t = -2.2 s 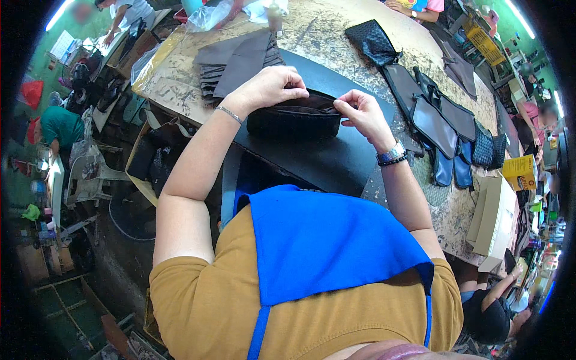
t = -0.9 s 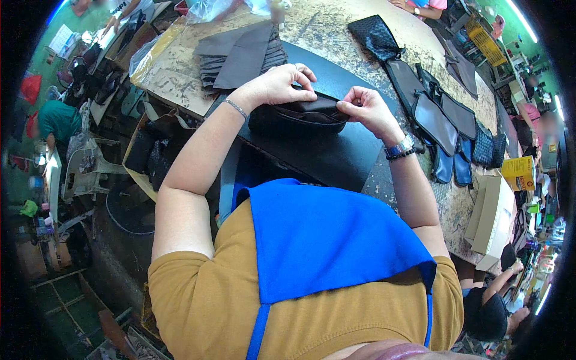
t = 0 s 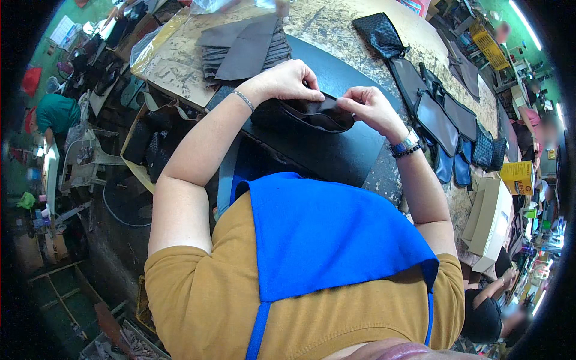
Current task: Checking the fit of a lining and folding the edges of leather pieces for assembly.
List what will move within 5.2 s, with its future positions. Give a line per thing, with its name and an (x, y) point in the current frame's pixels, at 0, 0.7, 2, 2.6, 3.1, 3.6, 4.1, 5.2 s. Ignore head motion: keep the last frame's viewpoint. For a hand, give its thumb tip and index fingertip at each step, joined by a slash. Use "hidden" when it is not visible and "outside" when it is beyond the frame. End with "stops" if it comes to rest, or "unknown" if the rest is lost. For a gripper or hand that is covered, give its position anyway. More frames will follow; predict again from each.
black woven pouch with brown lining: (306, 114) (311, 122) (308, 125) (306, 128) (307, 132) (308, 131) (312, 133) (314, 135)
left hand: (321, 99)/(311, 97) (325, 106)/(317, 101) (302, 98)/(299, 95) (294, 100)/(288, 99) (296, 101)/(289, 101) (298, 103)/(292, 102) (290, 101)/(284, 99) (287, 108)/(290, 93)
right hand: (337, 104)/(338, 109) (334, 107)/(337, 112) (325, 107)/(328, 111) (323, 110)/(325, 112) (317, 108)/(317, 108) (312, 105)/(313, 106) (313, 107)/(313, 106) (306, 106)/(306, 102)

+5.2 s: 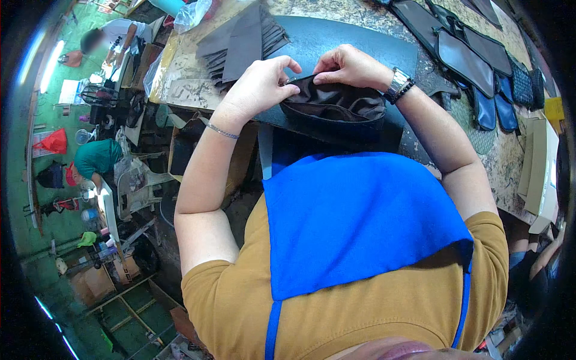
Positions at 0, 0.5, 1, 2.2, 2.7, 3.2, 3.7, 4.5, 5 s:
black woven pouch with brown lining: (334, 108) (337, 111) (347, 79) (343, 121) (345, 112) (345, 118) (346, 119) (348, 124) (345, 116)
left hand: (296, 89)/(295, 73) (301, 89)/(303, 68) (307, 56)/(299, 32) (307, 115)/(304, 81) (308, 116)/(306, 81) (311, 118)/(305, 80) (310, 118)/(306, 80) (315, 113)/(311, 78) (316, 108)/(312, 70)
right hand: (316, 81)/(316, 76) (311, 85)/(310, 79) (336, 42)/(335, 29) (332, 107)/(338, 100) (331, 115)/(338, 106) (330, 102)/(337, 97) (331, 103)/(338, 98) (330, 103)/(336, 97) (343, 92)/(349, 85)

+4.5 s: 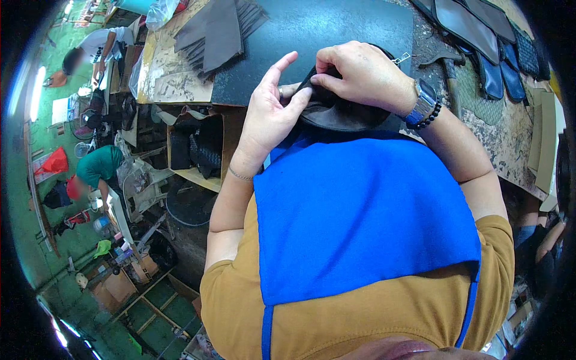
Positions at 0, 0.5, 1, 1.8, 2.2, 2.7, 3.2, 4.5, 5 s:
black woven pouch with brown lining: (342, 101) (337, 92) (340, 92) (342, 96) (350, 94) (351, 96) (344, 72) (344, 68) (346, 67)
left hand: (304, 92)/(295, 54) (304, 86)/(296, 46) (305, 86)/(295, 46) (322, 78)/(311, 38) (322, 77)/(315, 37) (326, 78)/(321, 39) (321, 46)/(306, 22) (334, 32)/(326, 8) (338, 33)/(333, 7)
right hand: (319, 80)/(326, 72) (333, 66)/(338, 57) (335, 64)/(340, 60) (336, 64)/(340, 59) (353, 61)/(359, 56) (354, 59)/(358, 55) (335, 36)/(339, 31) (350, 28)/(357, 23) (359, 21)/(366, 20)

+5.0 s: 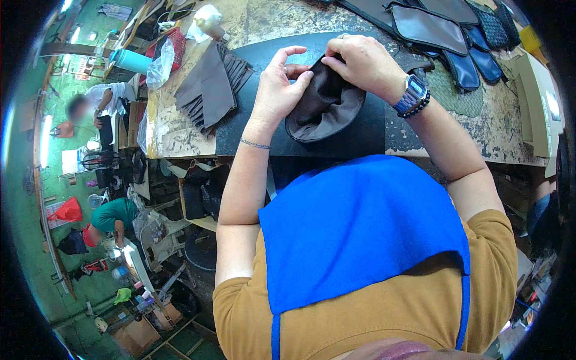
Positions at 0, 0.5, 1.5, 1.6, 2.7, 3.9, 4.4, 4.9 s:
black woven pouch with brown lining: (326, 104) (328, 103) (334, 110) (333, 110) (278, 88) (299, 84) (314, 75) (209, 126)
left hand: (313, 75)/(304, 51) (319, 65)/(310, 46) (326, 68)/(320, 50) (325, 70)/(320, 52) (274, 100)/(279, 87) (304, 107)/(309, 89) (310, 111)/(310, 91) (174, 161)/(170, 157)
right hand: (327, 60)/(334, 56) (337, 64)/(337, 51) (337, 63)/(338, 55) (337, 63)/(338, 55) (339, 118)/(333, 103) (326, 107)/(327, 102) (328, 108)/(333, 102) (380, 77)/(379, 47)

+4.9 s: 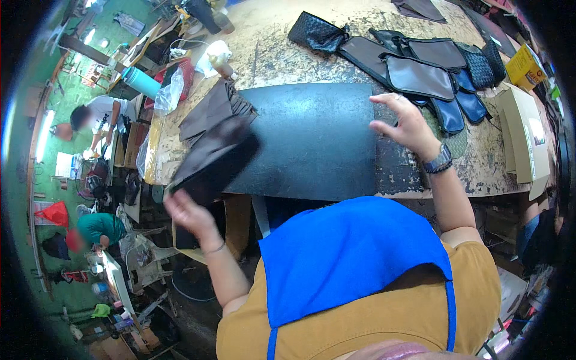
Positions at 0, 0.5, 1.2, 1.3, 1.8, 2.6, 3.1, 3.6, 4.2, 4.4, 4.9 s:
black woven pouch with brown lining: (214, 162) (199, 225) (189, 223) stops
black woven leather pouch: (317, 32) (316, 34) (308, 139) (318, 136) (329, 162) (316, 175) (298, 156) (289, 136) (286, 149) (286, 150) (321, 154)
left hand: (176, 190)/(172, 185) (198, 245)/(197, 254) (297, 120)/(293, 93) (296, 124)/(294, 98) (306, 124)/(310, 124) (308, 143)/(295, 140) (296, 146)/(289, 132) (286, 137)/(281, 132) (312, 157)/(307, 140) (312, 157)/(309, 142) (290, 119)/(293, 113)
right hand: (373, 127)/(374, 100) (319, 46)/(325, 43) (317, 95)/(313, 97) (320, 99)/(314, 91) (320, 125)/(312, 117) (326, 135)/(321, 131) (328, 117)/(312, 120) (320, 123)/(318, 111) (326, 145)/(321, 144) (322, 149)/(320, 150) (317, 132)/(301, 106)

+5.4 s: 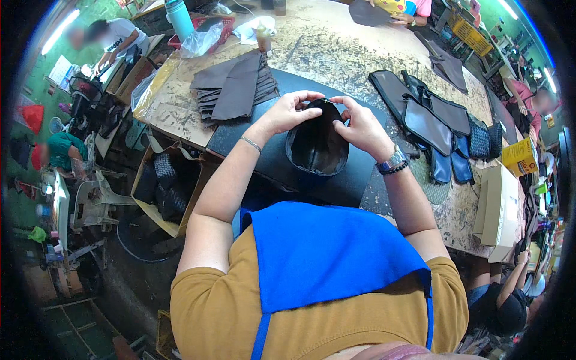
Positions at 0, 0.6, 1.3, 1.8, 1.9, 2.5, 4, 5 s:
black woven leather pouch: (317, 146) (321, 150) (320, 152) (319, 151) (320, 151) (321, 153) (325, 159) (306, 144)
left hand: (321, 108)/(324, 100) (317, 109)/(316, 104) (318, 118)/(318, 112) (318, 117)/(316, 111) (319, 118)/(316, 112) (323, 117)/(317, 112) (322, 118)/(324, 102) (308, 168)/(308, 156)
right hand: (336, 123)/(333, 102) (330, 118)/(328, 105) (329, 119)/(331, 113) (331, 119)/(333, 115) (332, 119)/(334, 116) (334, 123)/(336, 114) (327, 124)/(329, 101) (331, 164)/(332, 155)

